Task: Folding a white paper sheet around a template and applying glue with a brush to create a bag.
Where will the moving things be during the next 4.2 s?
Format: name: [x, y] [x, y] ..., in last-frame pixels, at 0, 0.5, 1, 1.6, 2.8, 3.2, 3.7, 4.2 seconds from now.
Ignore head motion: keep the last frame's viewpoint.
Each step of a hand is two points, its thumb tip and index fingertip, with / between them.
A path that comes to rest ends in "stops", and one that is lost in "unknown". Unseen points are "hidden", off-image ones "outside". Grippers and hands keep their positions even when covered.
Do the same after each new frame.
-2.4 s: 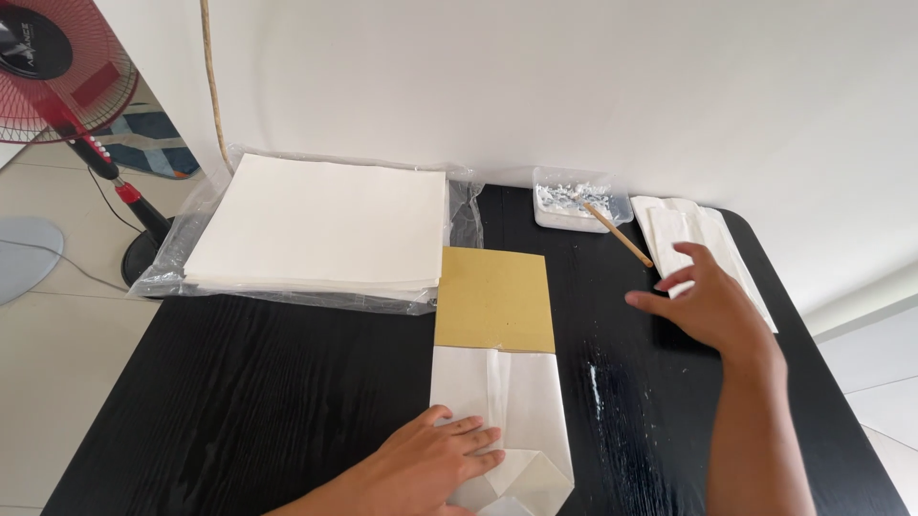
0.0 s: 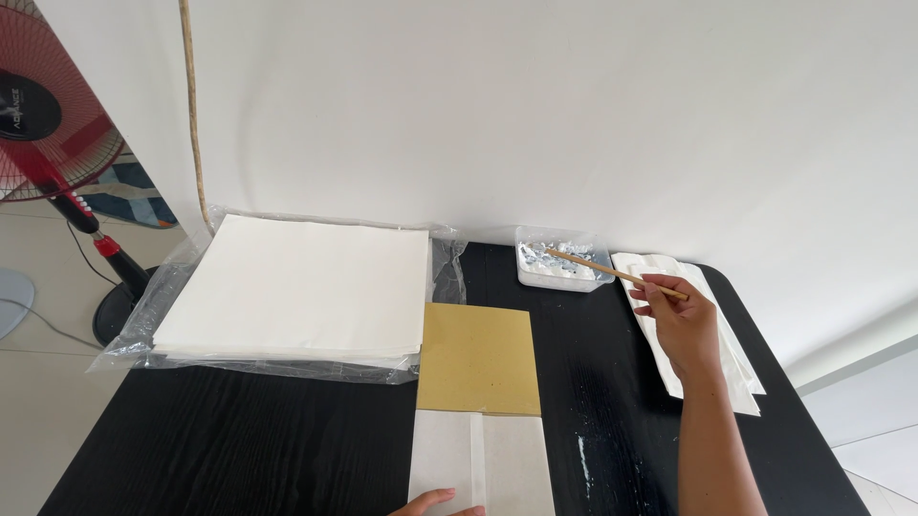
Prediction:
wooden glue brush: [617, 274] [607, 275] [651, 274] outside outside outside outside outside
right hand: [650, 288]/[643, 277] [642, 293]/[638, 282] [722, 288]/[722, 283] outside outside outside outside outside

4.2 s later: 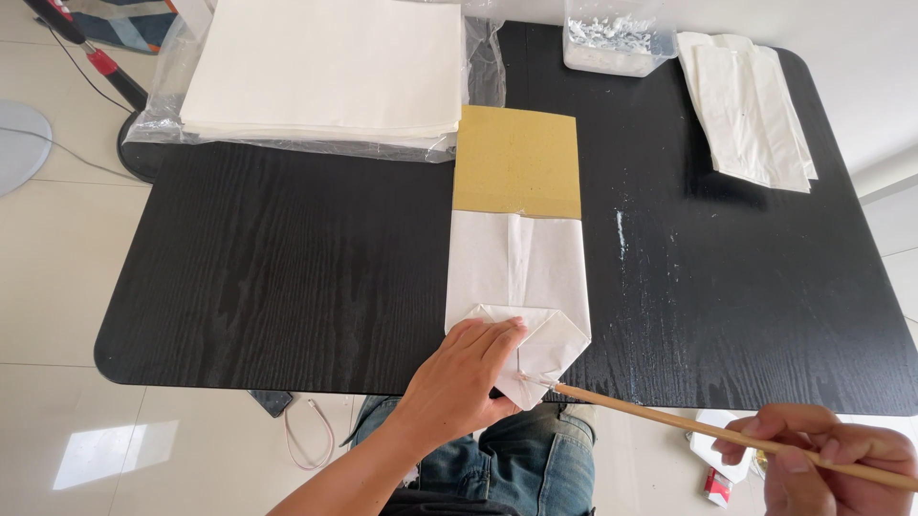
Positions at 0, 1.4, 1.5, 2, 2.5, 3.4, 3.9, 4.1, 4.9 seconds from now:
wooden glue brush: [717, 431] [731, 463] [732, 463] [736, 471] [708, 362] [741, 360] [731, 356] [744, 364] [648, 348]
right hand: [787, 439]/[830, 457] [826, 474]/[870, 494] [828, 474]/[868, 494] [870, 483]/[815, 484] [791, 349]/[814, 350] [815, 342]/[846, 339] [800, 332]/[829, 335] [827, 343]/[849, 344] [721, 330]/[740, 324]

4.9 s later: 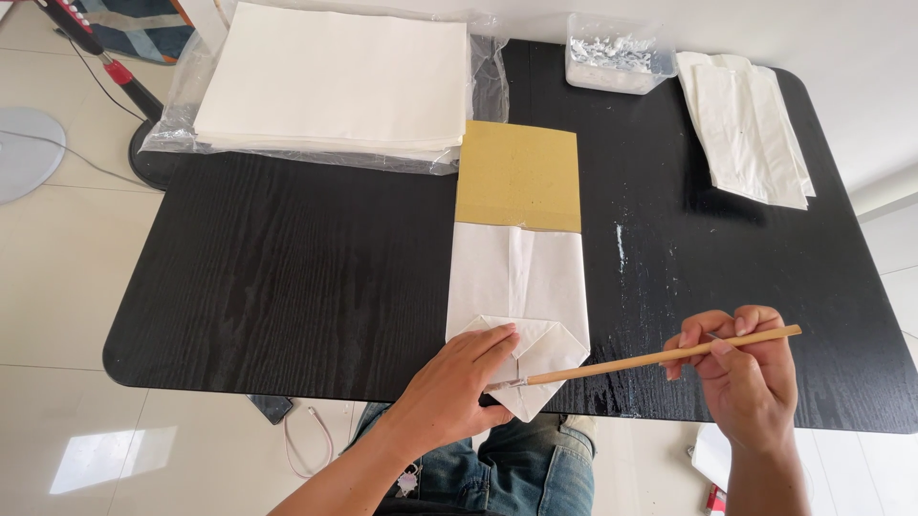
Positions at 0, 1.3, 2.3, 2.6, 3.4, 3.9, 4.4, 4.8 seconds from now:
wooden glue brush: [645, 360] [705, 364] [693, 373] [736, 383] [677, 379] [700, 379] [714, 386] [709, 394]
right hand: [717, 343]/[736, 337] [774, 350]/[799, 345] [761, 359]/[787, 360] [808, 377]/[837, 375] [745, 368]/[770, 368] [770, 362]/[800, 363] [784, 370]/[819, 370] [781, 378]/[816, 377]

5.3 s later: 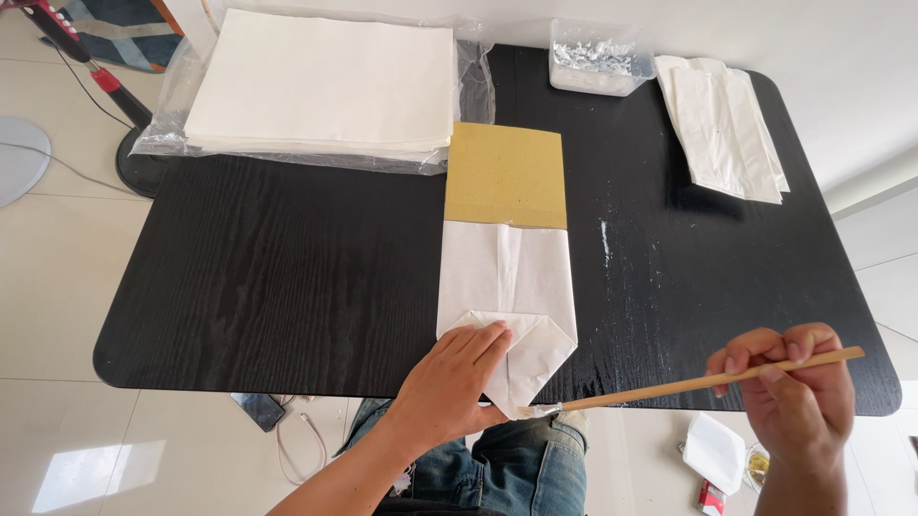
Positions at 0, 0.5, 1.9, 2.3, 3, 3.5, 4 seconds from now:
wooden glue brush: [691, 384] [688, 382] [707, 409] [713, 446] [714, 447] [676, 417] [695, 417]
right hand: [762, 366]/[792, 363] [761, 363]/[790, 360] [758, 410]/[799, 416] [808, 443]/[849, 459] [765, 443]/[807, 454] [729, 419]/[766, 428] [752, 420]/[788, 428]

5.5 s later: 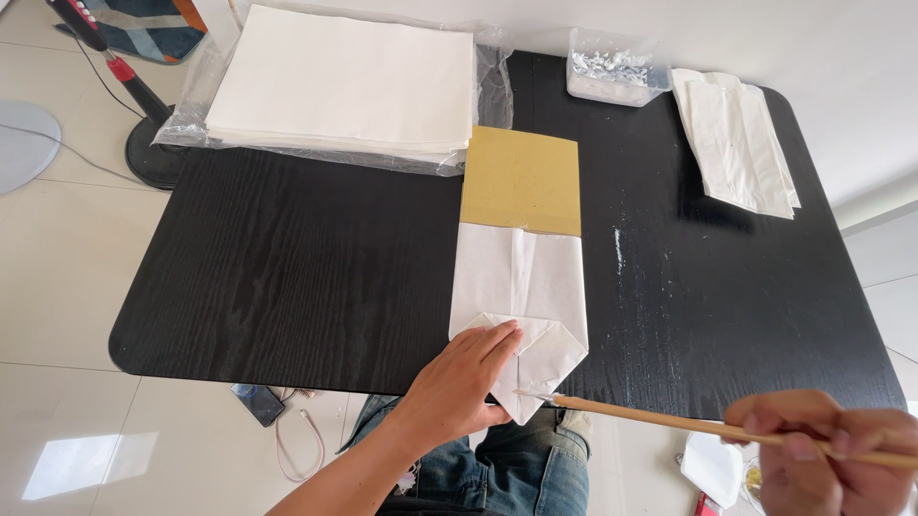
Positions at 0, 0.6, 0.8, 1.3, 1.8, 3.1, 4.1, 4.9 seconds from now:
wooden glue brush: [717, 429] [736, 456] [727, 438] [735, 437] [766, 274] [634, 94] stops
folded white paper bag: [518, 314] [518, 316] [516, 316] [517, 315] [516, 315] [517, 302] [502, 300] [498, 319]
left hand: [511, 419]/[520, 336] [515, 416]/[526, 346] [518, 415]/[525, 346] [517, 413]/[526, 346] [515, 409]/[524, 340] [527, 374]/[521, 311] [496, 357]/[495, 357] [493, 402]/[484, 345]
right hand: [795, 427]/[807, 445] [811, 456]/[850, 471] [785, 437]/[825, 454] [795, 435]/[830, 451] [842, 288]/[862, 296] [631, 221]/[683, 193] [514, 382]/[520, 344] [523, 400]/[527, 353]

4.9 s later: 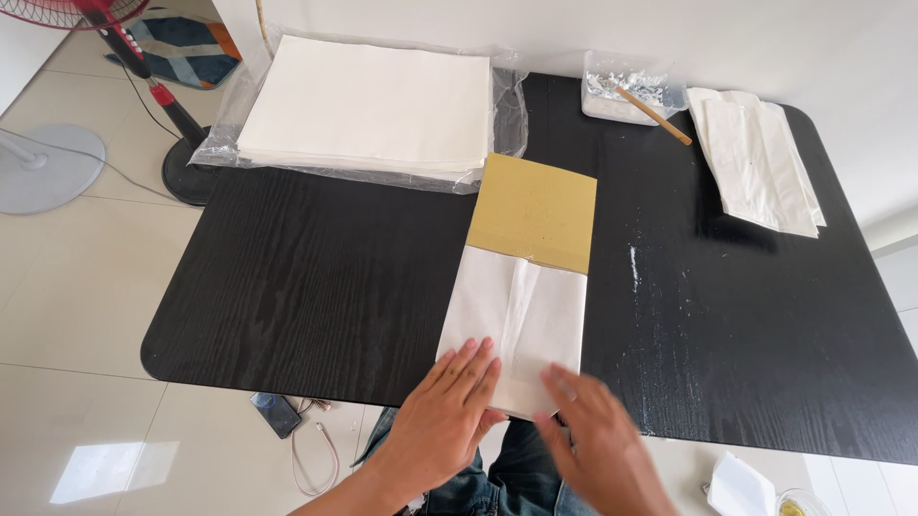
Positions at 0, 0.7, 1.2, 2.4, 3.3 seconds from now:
left hand: [506, 416]/[499, 358] [517, 400]/[487, 325] [520, 404]/[488, 327] stops
right hand: [537, 416]/[542, 368] [504, 272]/[523, 261] [516, 277]/[524, 260] [520, 249]/[523, 242] [578, 201]/[594, 188]

